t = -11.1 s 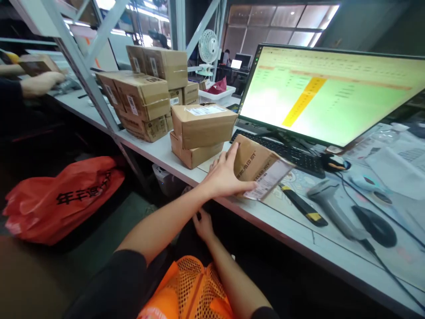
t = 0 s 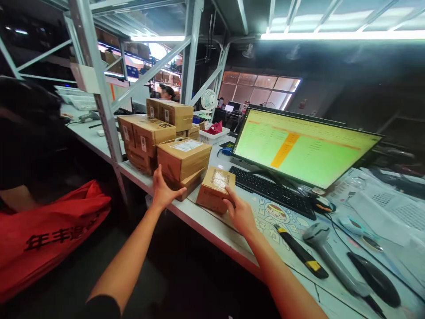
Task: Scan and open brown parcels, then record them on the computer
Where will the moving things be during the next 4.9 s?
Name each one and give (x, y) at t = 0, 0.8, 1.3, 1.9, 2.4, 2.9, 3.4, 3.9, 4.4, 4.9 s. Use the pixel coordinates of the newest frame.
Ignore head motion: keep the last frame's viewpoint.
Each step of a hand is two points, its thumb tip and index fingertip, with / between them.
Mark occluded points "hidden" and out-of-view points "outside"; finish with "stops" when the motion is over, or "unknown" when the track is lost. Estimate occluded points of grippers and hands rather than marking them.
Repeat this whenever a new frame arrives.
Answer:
small brown cardboard box: (216, 190) (220, 170) stops
dented brown parcel with torn corner: (184, 159) (180, 156) (188, 150) (208, 159) (242, 202) (241, 204) (237, 204) (238, 206) (240, 204) (241, 202)
gray handheld barcode scanner: (330, 255) (330, 255) (330, 255) (328, 249) (331, 284) (323, 242) (355, 263) stops
black and yellow utility knife: (301, 252) (301, 252) (301, 252) (301, 252) (301, 252) (301, 252) (301, 252) (301, 252) (291, 238) (325, 257)
left hand: (185, 188)/(161, 164) (167, 146)/(161, 147) (187, 154)/(161, 136) (209, 177)/(181, 151) (238, 227)/(216, 188) (232, 221)/(216, 184) (230, 220)/(214, 186) (230, 219)/(213, 186) (232, 218)/(215, 186) (232, 216)/(250, 188)
right hand: (226, 199)/(224, 186) (260, 200)/(265, 180) unknown

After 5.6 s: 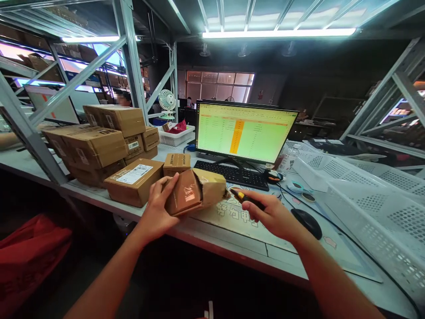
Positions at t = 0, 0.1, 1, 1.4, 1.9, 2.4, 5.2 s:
dented brown parcel with torn corner: (195, 191) (201, 198) (200, 197) (195, 199) (195, 207) (199, 208) hidden
black and yellow utility knife: (249, 201) (247, 198) (212, 185) (239, 191) (253, 221) (258, 227) (258, 227)
left hand: (183, 209)/(180, 173) (187, 216)/(176, 177) (186, 222)/(177, 179) (177, 220)/(167, 182) (187, 206)/(178, 177) (193, 203)/(193, 187) unknown
right hand: (241, 203)/(232, 194) (239, 200)/(230, 192) (214, 190)/(213, 193) (238, 193)/(234, 191) (245, 219)/(243, 212) (207, 186)/(202, 185) unknown

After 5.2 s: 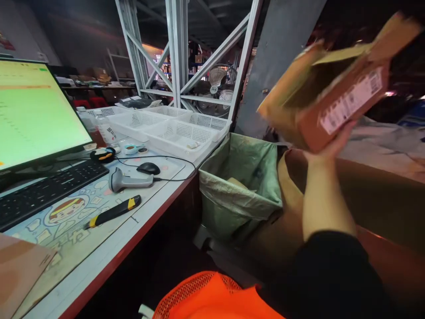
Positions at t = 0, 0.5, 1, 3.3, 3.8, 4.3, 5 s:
gray handheld barcode scanner: (127, 181) (127, 181) (127, 181) (127, 181) hidden hidden (119, 175)

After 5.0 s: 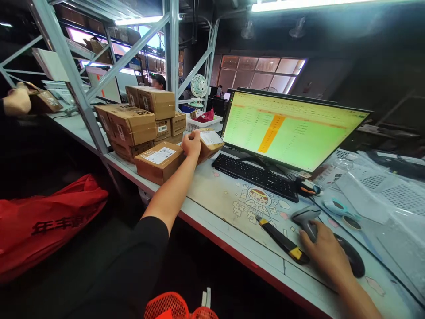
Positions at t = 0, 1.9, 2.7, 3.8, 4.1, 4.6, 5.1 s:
taped brown parcel with white label: (159, 162) (216, 178) hidden (223, 188) (224, 187) (223, 194) (222, 194)
gray handheld barcode scanner: (309, 222) (316, 227) (276, 247) (294, 216) (299, 206) stops
black and yellow utility knife: (282, 240) (282, 240) (282, 240) (282, 240) (282, 240) (280, 228) (276, 208)
left hand: (197, 131)/(195, 135) (202, 188)/(195, 175) unknown
right hand: (302, 226)/(308, 221) (313, 236)/(316, 240) (288, 265)/(276, 244) (268, 194)/(272, 193) (264, 190)/(269, 191) (271, 215)/(262, 214) (265, 189)/(256, 190)

